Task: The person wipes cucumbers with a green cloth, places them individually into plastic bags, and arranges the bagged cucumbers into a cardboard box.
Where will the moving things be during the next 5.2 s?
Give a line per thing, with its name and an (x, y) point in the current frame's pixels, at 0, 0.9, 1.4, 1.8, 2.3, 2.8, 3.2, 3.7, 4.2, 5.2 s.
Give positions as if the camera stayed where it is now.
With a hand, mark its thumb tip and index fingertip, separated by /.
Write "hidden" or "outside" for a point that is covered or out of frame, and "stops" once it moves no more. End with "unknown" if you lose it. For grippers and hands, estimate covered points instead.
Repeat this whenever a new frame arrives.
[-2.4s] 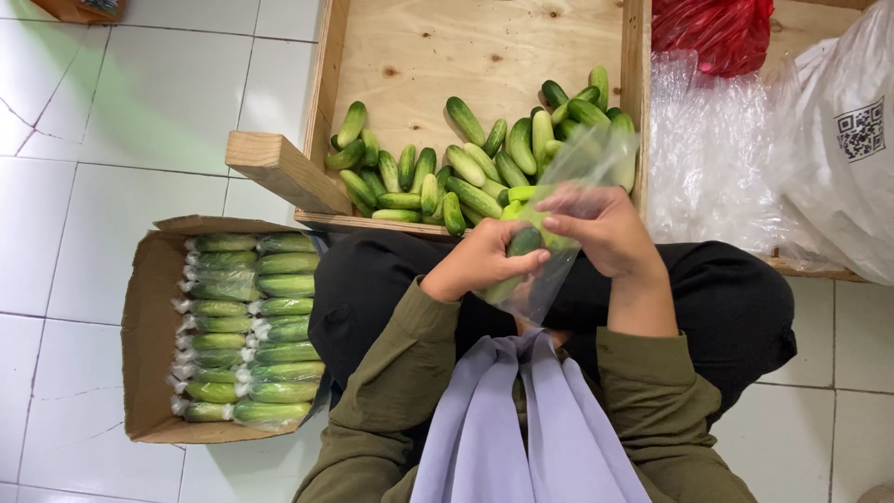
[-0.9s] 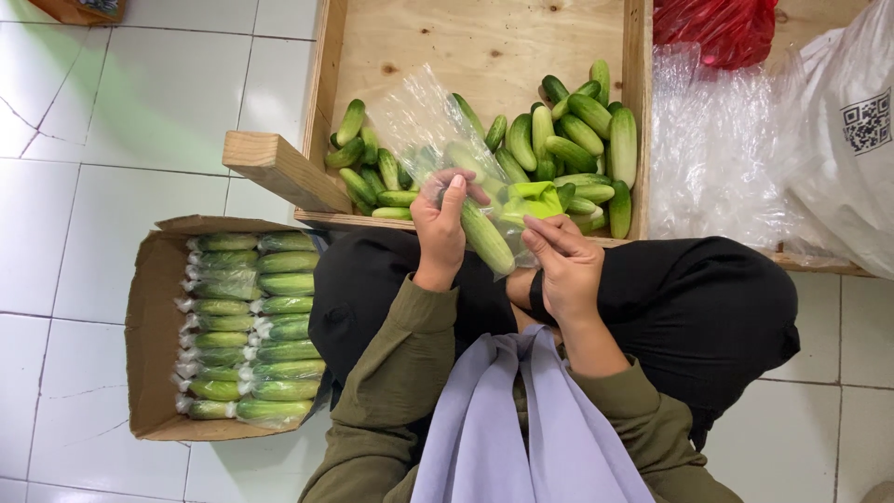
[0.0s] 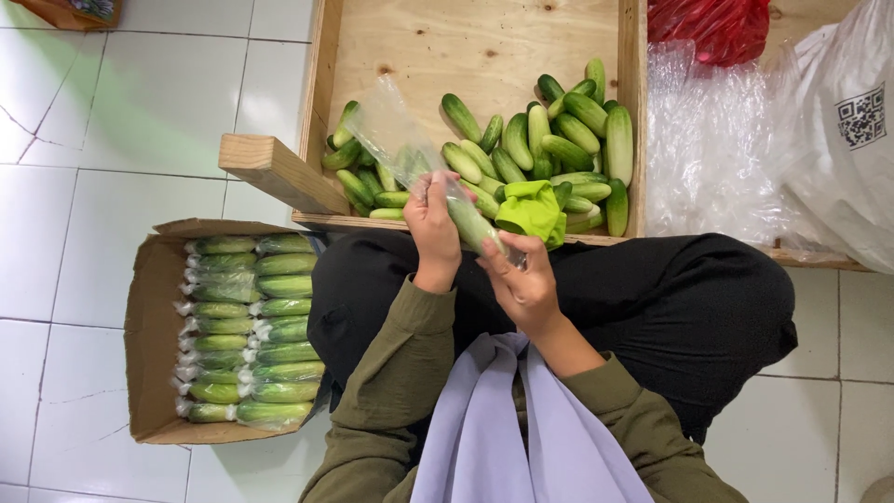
green cucumber: (469, 224) (483, 241) (483, 262) (496, 299) (495, 311) (508, 305) (524, 290) (544, 272) (591, 270) (558, 257)
clear plastic bag: (430, 179) (448, 195) (472, 209) (536, 255) (535, 268) (548, 278) (564, 257) (557, 249) (585, 265) (554, 251)
left hand: (437, 176)/(453, 178) (475, 195)/(487, 182) (479, 190)/(494, 211) (562, 272)/(543, 292) (558, 273)/(522, 295) (569, 283)/(550, 302) (564, 268)/(565, 271) (556, 251)/(561, 241) (550, 218)/(550, 215) (541, 222)/(533, 229)
right hand: (482, 259)/(481, 243) (514, 260)/(508, 241) (521, 239)/(512, 217) (551, 238)/(555, 233) (583, 316)/(554, 225) (575, 272)/(577, 262) (597, 249)/(605, 238) (605, 239)/(608, 227) (536, 230)/(541, 225) (512, 252)/(510, 249)

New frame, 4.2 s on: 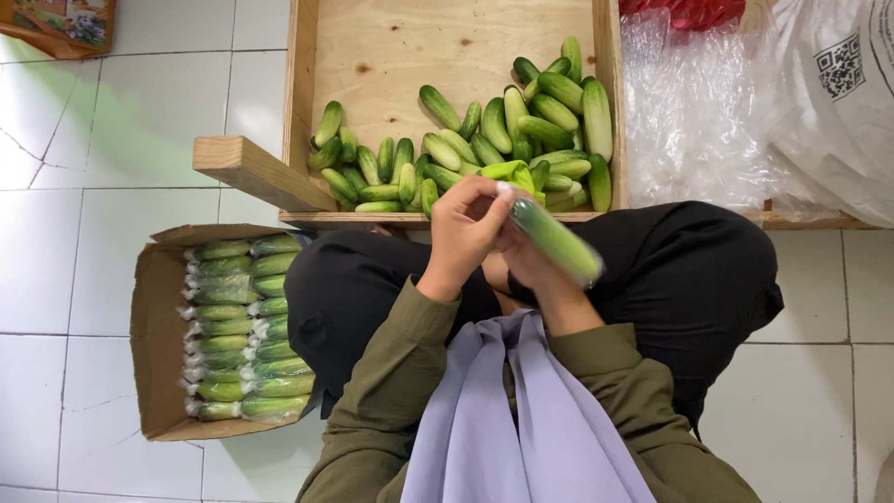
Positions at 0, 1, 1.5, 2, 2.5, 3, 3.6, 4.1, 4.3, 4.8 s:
green cucumber: (556, 242) (521, 231) (518, 213) (513, 231) (523, 260) (508, 258) (505, 258) (502, 249) (499, 245) (472, 257)
clear plastic bag: (550, 238) (517, 225) (512, 207) (508, 217) (522, 252) (511, 251) (507, 251) (506, 242) (503, 239) (474, 252)
left hand: (507, 192)/(507, 189) (498, 197)/(491, 203) (492, 188)/(490, 194) (496, 191)/(494, 190) (533, 225)/(519, 212) (530, 229)/(519, 219) (519, 231)/(513, 220) (518, 223)/(513, 211) (513, 213)/(510, 203) (490, 201)/(491, 184)
right hand: (504, 208)/(508, 203) (480, 231)/(478, 229) (492, 219)/(492, 220) (501, 210)/(505, 209) (529, 207)/(537, 205) (534, 219)/(523, 194) (516, 217)/(510, 203) (516, 211)/(521, 210) (510, 209)/(522, 211) (507, 199)/(501, 200)

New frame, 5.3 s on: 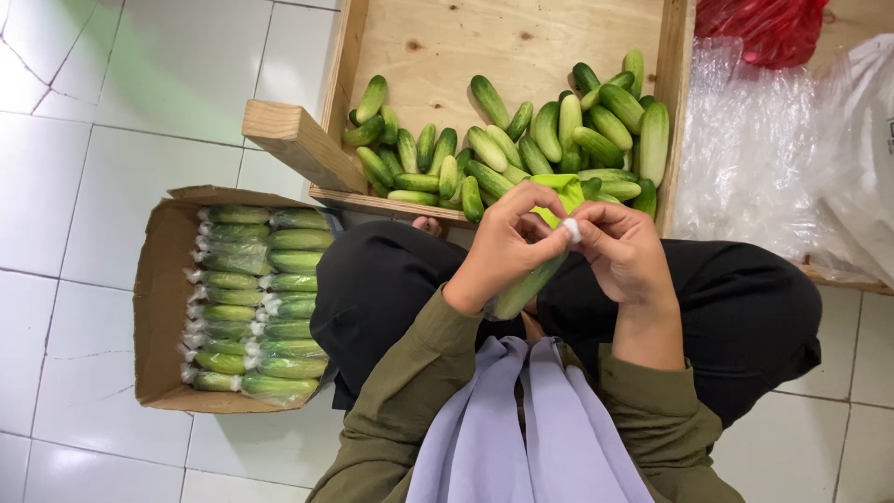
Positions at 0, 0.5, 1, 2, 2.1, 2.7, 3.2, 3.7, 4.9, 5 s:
green cucumber: (528, 282) (521, 279) (456, 265) (300, 313) (302, 313) (299, 313) hidden hidden hidden hidden
clear plastic bag: (532, 277) (525, 273) (457, 258) (294, 313) (296, 313) (294, 311) hidden hidden hidden hidden
lime green cloth: (557, 193) (557, 193) (557, 193) (557, 193) (557, 193) (557, 193) (557, 193) (551, 208) (498, 290) (499, 288)
left hand: (570, 228)/(563, 213) (556, 221)/(556, 204) (449, 189)/(430, 171) (309, 320)/(280, 316) (311, 321)/(278, 316) (311, 320)/(279, 312) (304, 296)/(270, 290) (492, 227)/(483, 204) (556, 212)/(553, 207) (572, 223)/(559, 215)
right hand: (574, 219)/(572, 226) (571, 198)/(569, 209) (458, 212)/(452, 194) (304, 296)/(309, 283) (310, 291)/(316, 280) (301, 283)/(306, 279) (257, 299)/(248, 278) (551, 224)/(552, 213) (503, 288)/(493, 274) (501, 286)/(490, 272)

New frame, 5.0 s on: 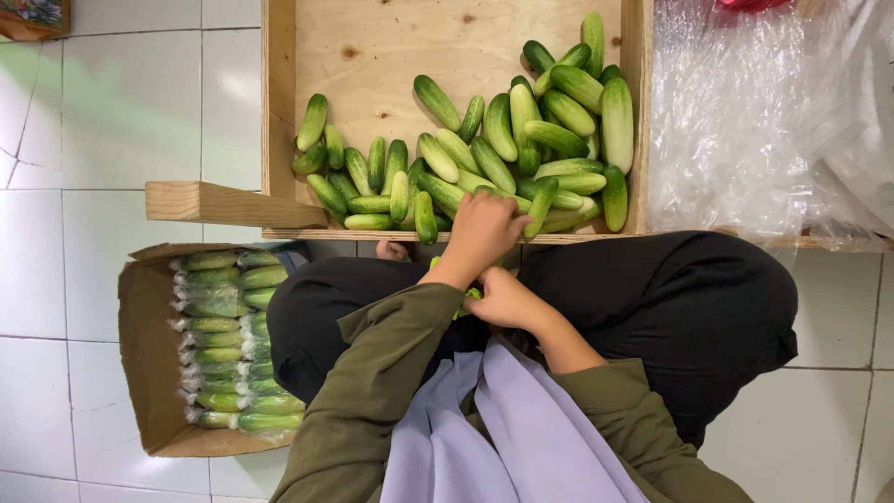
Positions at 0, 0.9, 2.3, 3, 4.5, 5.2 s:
lime green cloth: (467, 295) (542, 237) (520, 238) (526, 244) (539, 222) (550, 219)
pale-tipped green cucumber: (539, 207) (507, 188) (510, 198) (528, 211) (514, 190) (505, 199)
left hand: (526, 222)/(513, 214) (525, 197)/(511, 183) (524, 195)/(518, 190) (538, 214)/(530, 202) (517, 195)/(514, 183) (502, 180)/(505, 184)
right hand: (460, 298)/(449, 283) (552, 253)/(563, 240) (535, 227)/(530, 212) (551, 221)/(539, 215) (542, 223)/(539, 217) (538, 235)/(573, 194)

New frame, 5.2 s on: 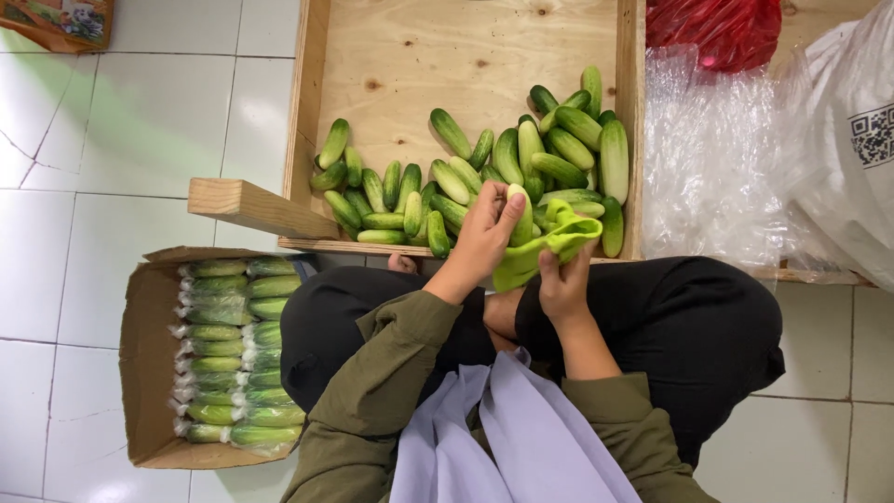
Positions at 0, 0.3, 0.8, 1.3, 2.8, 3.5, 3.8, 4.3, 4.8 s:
lime green cloth: (552, 242) (528, 245) (530, 238) (530, 232) (522, 239) (496, 268) (520, 241) (544, 242) (544, 242)
pale-tipped green cucumber: (518, 214) (522, 215) hidden hidden hidden (473, 195) (492, 206) (595, 248) (669, 237)
left hand: (518, 196)/(519, 201) (514, 207)/(531, 217) (528, 217)/(534, 207) (528, 218)/(537, 215) (511, 205)/(527, 178) (453, 175)/(476, 175) (474, 184)/(484, 171) (578, 218)/(592, 210) (702, 214)/(702, 190)
right hand: (547, 248)/(579, 213) (537, 242)/(550, 197) (552, 204)/(546, 210) (538, 201)/(535, 203) (525, 208)/(512, 211) (502, 241)/(503, 215) (531, 232)/(543, 210) (592, 262)/(591, 238) (668, 253)/(653, 235)

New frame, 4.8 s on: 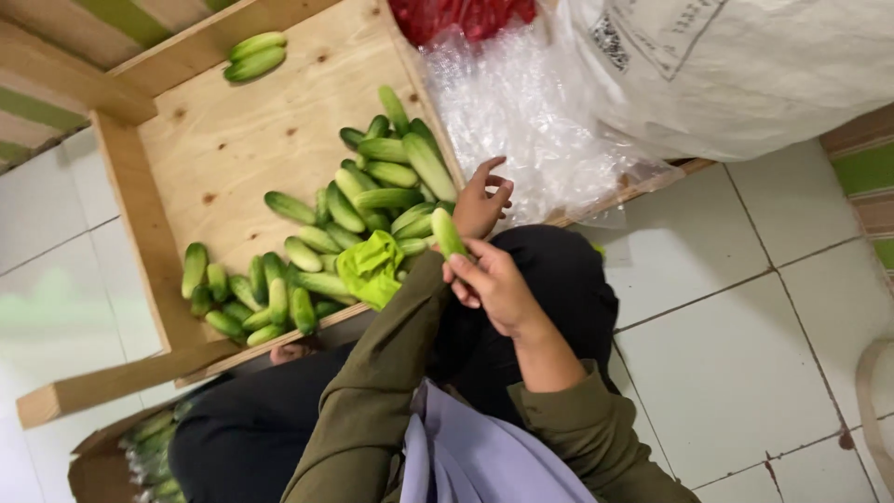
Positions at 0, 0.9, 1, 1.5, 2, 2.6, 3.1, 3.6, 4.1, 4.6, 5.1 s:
pale-tipped green cucumber: (450, 239) (463, 230) (467, 229) (468, 229) (420, 263) (380, 264) (341, 304) (299, 326) (287, 344) (286, 355) (235, 385)
clear plastic bag: hidden hidden hidden (408, 197) (388, 282) (340, 267) (279, 335) (283, 329) (280, 342) (284, 333) (292, 374)
left hand: (509, 184)/(504, 159) (530, 170)/(505, 134) (519, 174)/(500, 133) (383, 248)/(360, 204) (354, 337)/(334, 304) (332, 332)/(322, 316) (262, 337)/(265, 333) (274, 345)/(278, 342) (275, 356)/(265, 349) (263, 347)/(267, 339) (317, 390)/(283, 332)
right hand: (451, 256)/(440, 241) (466, 238)/(450, 234) (472, 237)/(456, 229) (469, 244)/(454, 223) (384, 291)/(409, 261) (336, 278)/(364, 270) (313, 337)/(331, 313) (306, 354)/(337, 327) (289, 343)/(291, 326) (289, 352)/(286, 338) (231, 391)/(223, 350)

